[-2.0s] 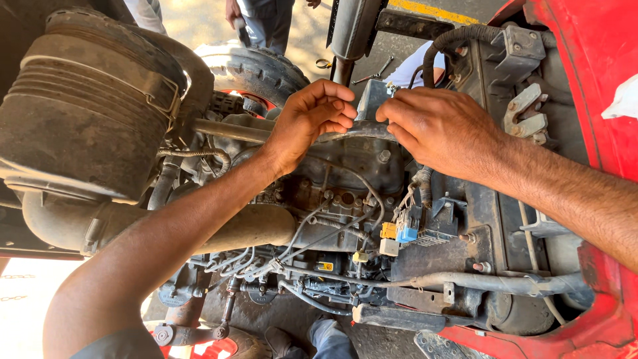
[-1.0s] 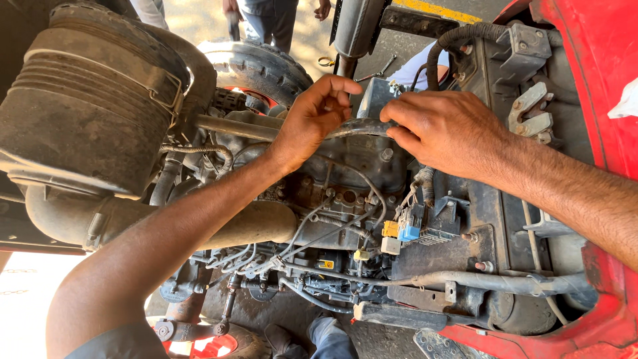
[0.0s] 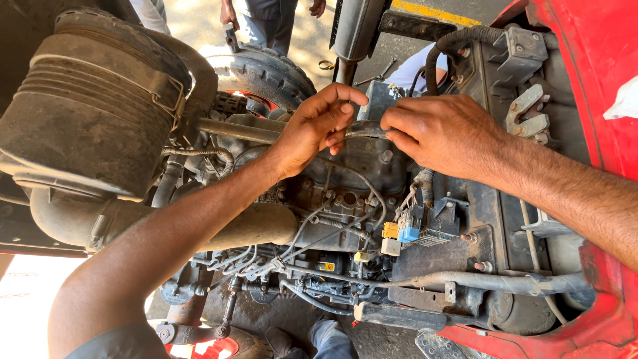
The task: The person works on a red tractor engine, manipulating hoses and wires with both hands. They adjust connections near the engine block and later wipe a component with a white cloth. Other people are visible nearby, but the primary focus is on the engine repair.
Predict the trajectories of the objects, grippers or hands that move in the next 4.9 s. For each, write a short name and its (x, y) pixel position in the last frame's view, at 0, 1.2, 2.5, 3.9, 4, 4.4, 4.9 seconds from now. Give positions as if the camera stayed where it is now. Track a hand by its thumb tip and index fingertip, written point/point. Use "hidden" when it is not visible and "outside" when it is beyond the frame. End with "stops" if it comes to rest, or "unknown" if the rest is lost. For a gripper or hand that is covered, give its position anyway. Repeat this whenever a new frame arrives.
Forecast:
left hand: (348, 106)/(364, 103) (328, 125)/(356, 100) (332, 125)/(357, 107) (342, 130)/(355, 109) (342, 131)/(356, 110) (347, 131)/(360, 105) (354, 118)/(365, 106)

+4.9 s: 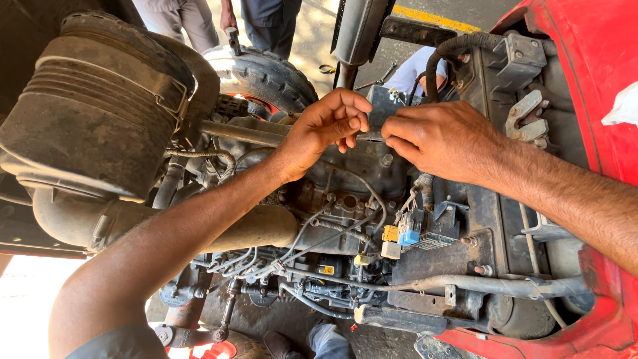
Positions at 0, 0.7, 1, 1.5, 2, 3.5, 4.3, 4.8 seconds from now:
left hand: (357, 121)/(368, 110) (357, 136)/(370, 121) (348, 142)/(373, 121) (347, 149)/(371, 126) (351, 155)/(372, 130) stops
right hand: (392, 145)/(396, 140) (400, 135)/(402, 130) (396, 142)/(403, 137) (396, 145)/(401, 135) (393, 152)/(396, 139) (394, 157)/(395, 141) stops

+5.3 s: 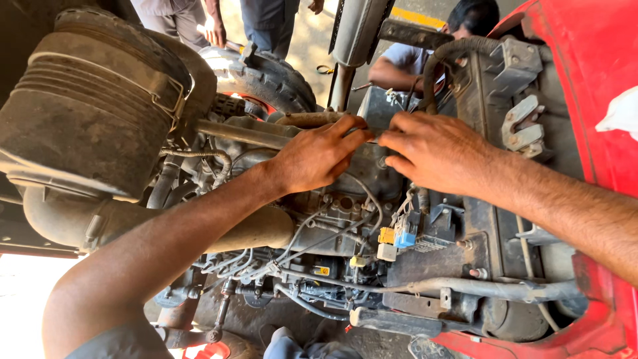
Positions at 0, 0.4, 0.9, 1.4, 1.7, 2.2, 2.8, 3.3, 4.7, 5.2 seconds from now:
right hand: (392, 163)/(390, 141) (393, 162)/(389, 127) stops

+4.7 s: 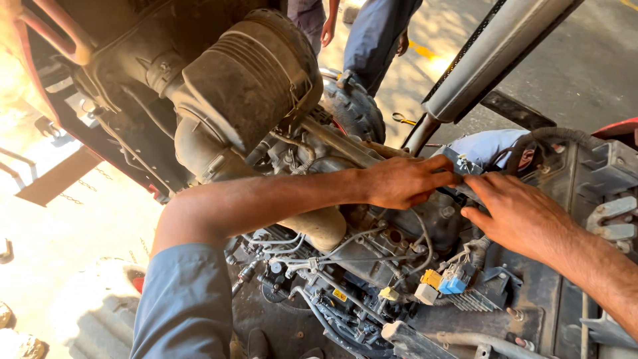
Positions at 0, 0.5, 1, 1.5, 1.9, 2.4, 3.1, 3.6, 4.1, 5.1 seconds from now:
left hand: (426, 196)/(456, 180) (431, 193)/(460, 179) (435, 185)/(461, 171) (450, 167)/(445, 161) (420, 154)/(463, 129) (395, 188)/(422, 175) outside outside outside outside
right hand: (469, 215)/(473, 181) (470, 208)/(474, 181) (473, 202)/(477, 171) (479, 187)/(492, 184) (483, 181)/(487, 174) (494, 174)/(491, 161) outside outside outside outside

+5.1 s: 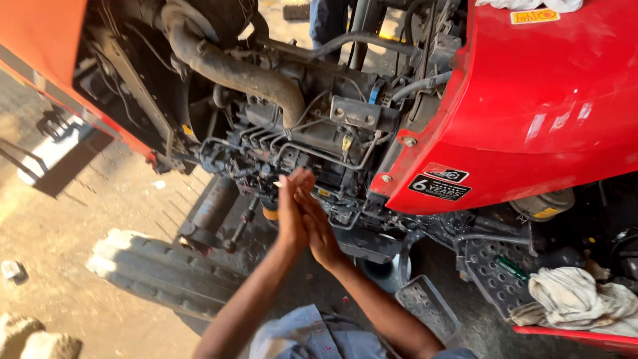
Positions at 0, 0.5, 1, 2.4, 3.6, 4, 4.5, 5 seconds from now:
left hand: (281, 183)/(305, 172) (358, 227)/(351, 199) (319, 159)/(320, 130) (358, 102)/(372, 80) (335, 75)/(361, 46) outside outside (334, 15)/(345, 12)
right hand: (304, 216)/(298, 193) (349, 192)/(327, 179) (328, 140)/(311, 123) (366, 108)/(389, 90) (368, 84)/(376, 69) (344, 75)/(350, 70) (340, 73)/(345, 77) (367, 24)/(372, 15)

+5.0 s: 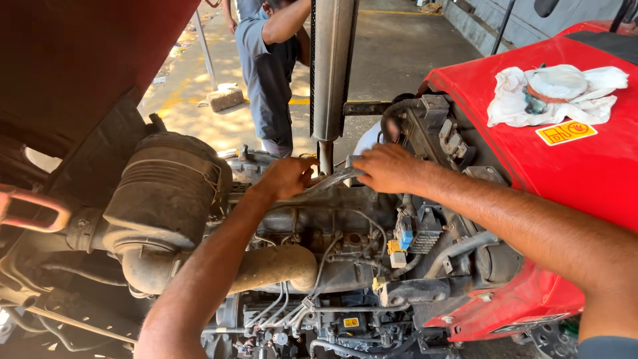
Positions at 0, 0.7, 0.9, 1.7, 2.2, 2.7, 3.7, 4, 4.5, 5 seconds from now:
white crumpled plastic-wrapped cloth bundle: hidden hidden hidden (183, 91) (183, 91) (183, 91) (220, 102) (236, 101) (352, 154) (348, 158)
left hand: (308, 175)/(317, 164) (304, 164)/(311, 146) (304, 162)/(311, 144) (280, 132)/(270, 113) (267, 129)/(247, 110) (266, 131)/(243, 110) (247, 130)/(236, 113) (226, 113)/(236, 108) (298, 144)/(303, 133) (322, 145)/(320, 146)
right hand: (359, 181)/(356, 167) (361, 183)/(357, 171) (359, 180)/(356, 170) (358, 173)/(362, 167) (360, 177)/(362, 169) (361, 180)/(359, 169) (338, 172)/(333, 158) (336, 156)/(332, 132) (340, 158)/(340, 148) (363, 124)/(366, 101)

